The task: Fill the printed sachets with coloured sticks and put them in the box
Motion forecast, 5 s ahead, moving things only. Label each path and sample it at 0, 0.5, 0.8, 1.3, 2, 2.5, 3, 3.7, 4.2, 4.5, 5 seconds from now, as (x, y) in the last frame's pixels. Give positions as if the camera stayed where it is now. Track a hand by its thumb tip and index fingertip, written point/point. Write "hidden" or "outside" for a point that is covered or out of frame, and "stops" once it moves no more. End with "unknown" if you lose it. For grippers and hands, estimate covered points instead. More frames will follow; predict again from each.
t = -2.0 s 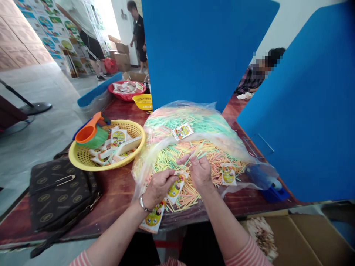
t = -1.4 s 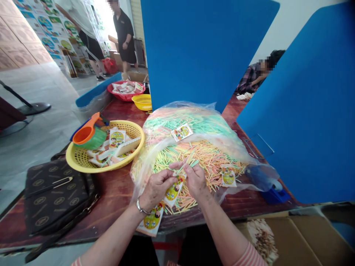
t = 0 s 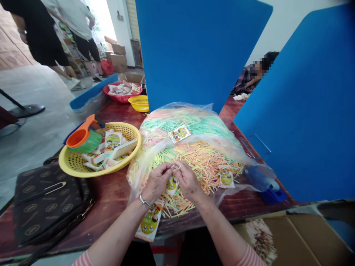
printed sachet: (171, 184) (171, 191) (168, 180) (171, 182) (176, 184) (176, 187) (179, 191) (184, 188) (229, 176) (227, 176) (229, 183)
few coloured sticks: hidden hidden hidden (190, 148) (177, 169) (178, 166) (179, 175) hidden hidden hidden hidden
left hand: (174, 170)/(175, 171) (172, 182)/(172, 185) (170, 174)/(170, 173) (169, 175)/(169, 179) (174, 178)/(174, 178) (175, 181)/(174, 181) (177, 182)/(177, 183) (181, 184)/(180, 183) (168, 193)/(168, 193) (152, 203)/(151, 200) (154, 205)/(151, 202)
right hand: (176, 171)/(171, 166) (180, 173)/(172, 166) (185, 154)/(181, 153) (190, 149)/(189, 152) (182, 171)/(173, 161) (184, 174)/(175, 169) (185, 173)/(180, 172) (188, 181)/(185, 169) (233, 174)/(231, 173) (226, 175)/(228, 171) (229, 179)/(233, 170)

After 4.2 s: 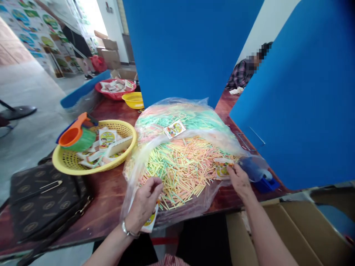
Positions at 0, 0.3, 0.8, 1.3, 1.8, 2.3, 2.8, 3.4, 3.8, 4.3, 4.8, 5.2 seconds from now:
printed sachet: (223, 168) (221, 167) (222, 174) (219, 174) stops
printed sachet: (175, 129) (175, 129) (175, 129) (175, 129) (172, 130) (173, 121) (163, 125) (168, 123) (171, 129) stops
left hand: (163, 186)/(163, 186) (148, 197)/(147, 194) (150, 198)/(147, 195) (144, 202)/(142, 195) (142, 201)/(142, 185) (143, 161)/(148, 152) (148, 140)/(148, 140) (152, 129)/(149, 129) (155, 177)/(158, 181) (139, 201)/(140, 195) (140, 201)/(141, 190) (143, 201)/(143, 192)
right hand: (227, 166)/(225, 164) (220, 167)/(222, 163) (223, 171)/(227, 162) (180, 150)/(178, 149) (172, 136)/(170, 132) (170, 128)/(173, 116) (162, 130)/(160, 120) (170, 130)/(167, 121) (177, 135)/(173, 134) (177, 139)/(176, 139) unknown

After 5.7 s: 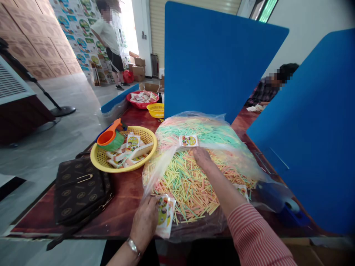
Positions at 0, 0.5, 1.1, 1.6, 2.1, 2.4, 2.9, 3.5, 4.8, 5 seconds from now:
printed sachet: (165, 214) (171, 198) (188, 197) (189, 195) (218, 193) (244, 198) (242, 195) stops
printed sachet: hidden hidden hidden hidden (171, 213) (171, 213) (171, 213) (168, 213) (182, 197) (186, 196)
bunch of coloured sticks: hidden (197, 156) (199, 171) (191, 178) hidden hidden hidden hidden hidden hidden
bunch of coloured sticks: hidden hidden hidden hidden hidden hidden hidden hidden (205, 157) (204, 167)
left hand: (156, 205)/(160, 206) (173, 189)/(171, 193) (186, 192)/(185, 199) (187, 190)/(184, 193) (197, 196)/(197, 195) (171, 206)/(169, 209) (159, 207)/(159, 201) (158, 203)/(162, 203) (177, 191)/(177, 197) (184, 189)/(183, 196)
right hand: (198, 156)/(194, 154) (200, 155)/(198, 156) (204, 168)/(203, 169) (195, 176)/(191, 166) (214, 191)/(211, 185) (241, 188)/(241, 183) (194, 157)/(191, 156) (196, 156)/(192, 154) (205, 155)/(200, 157) (208, 162)/(205, 161)

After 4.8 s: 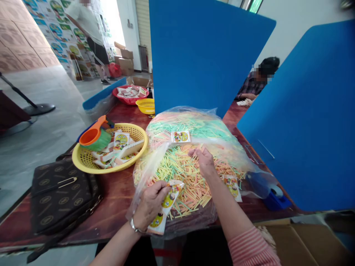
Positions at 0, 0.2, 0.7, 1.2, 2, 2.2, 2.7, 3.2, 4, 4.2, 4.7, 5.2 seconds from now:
printed sachet: (172, 194) (176, 193) (177, 193) (177, 193) (179, 193) (178, 193) (177, 198) (178, 194) (184, 190) (184, 193) (186, 191) (219, 185)
bunch of coloured sticks: (197, 151) (195, 162) (194, 166) (193, 166) (193, 168) (193, 169) (193, 171) (188, 174) (186, 172) hidden hidden hidden
left hand: (169, 188)/(169, 193) (176, 186)/(175, 192) (178, 186)/(177, 192) (179, 187)/(177, 191) (179, 188)/(179, 195) (180, 189)/(180, 193) (179, 190)/(179, 194) (178, 186)/(177, 190) (182, 180)/(181, 184) (183, 183)/(182, 187) (184, 182)/(183, 186) (193, 188)/(194, 188)
right hand: (196, 150)/(192, 152) (200, 156)/(196, 156) (201, 160)/(197, 164) (195, 162)/(191, 164) (195, 166)/(195, 165) (194, 168)/(194, 167) (195, 169)/(195, 168) (188, 174)/(188, 172) (189, 172)/(184, 168) (188, 175)/(182, 172) (194, 165)/(189, 167) (222, 181)/(218, 178)

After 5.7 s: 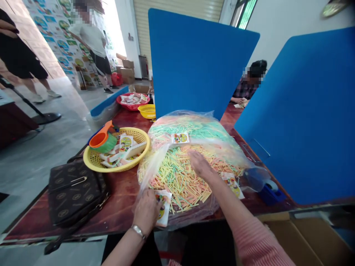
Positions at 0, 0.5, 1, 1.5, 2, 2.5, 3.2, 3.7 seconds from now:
printed sachet: (163, 207) (163, 207) (163, 197) (176, 189) (180, 188) (180, 184) (180, 181) (187, 177)
bunch of coloured sticks: hidden hidden (190, 151) (193, 155) (193, 161) (184, 165) hidden hidden
left hand: (159, 201)/(156, 199) (154, 199)/(155, 197) (162, 191)/(161, 192) (175, 183)/(173, 190) (180, 182)/(178, 188) (180, 177)/(178, 180) (181, 174)/(180, 175) (184, 176)/(184, 176)
right hand: (194, 162)/(188, 157) (189, 157)/(187, 158) (190, 156)/(186, 153) (195, 151)/(191, 151) (196, 158)/(194, 159) (185, 164)/(187, 151) (182, 163)/(174, 160) (187, 177)/(184, 173)

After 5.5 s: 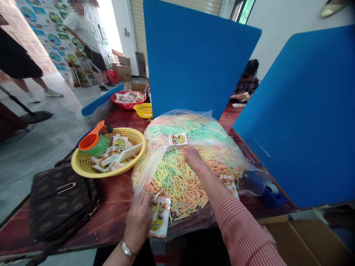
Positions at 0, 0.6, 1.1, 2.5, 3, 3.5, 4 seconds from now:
printed sachet: (159, 215) (172, 194) (171, 194) (178, 186) (188, 189) (226, 205) (230, 188)
bunch of coloured sticks: hidden (193, 151) (182, 156) (185, 167) hidden hidden hidden
left hand: (151, 201)/(155, 200) (170, 187)/(171, 193) (169, 188)/(168, 195) (179, 178)/(179, 178) (188, 189)/(188, 189) (158, 206)/(156, 209) (156, 204)/(155, 200)
right hand: (188, 156)/(185, 154) (191, 150)/(188, 152) (185, 159)/(182, 160) (185, 167)/(186, 154) (192, 186)/(189, 179) (221, 182)/(219, 174) (185, 159)/(184, 160)

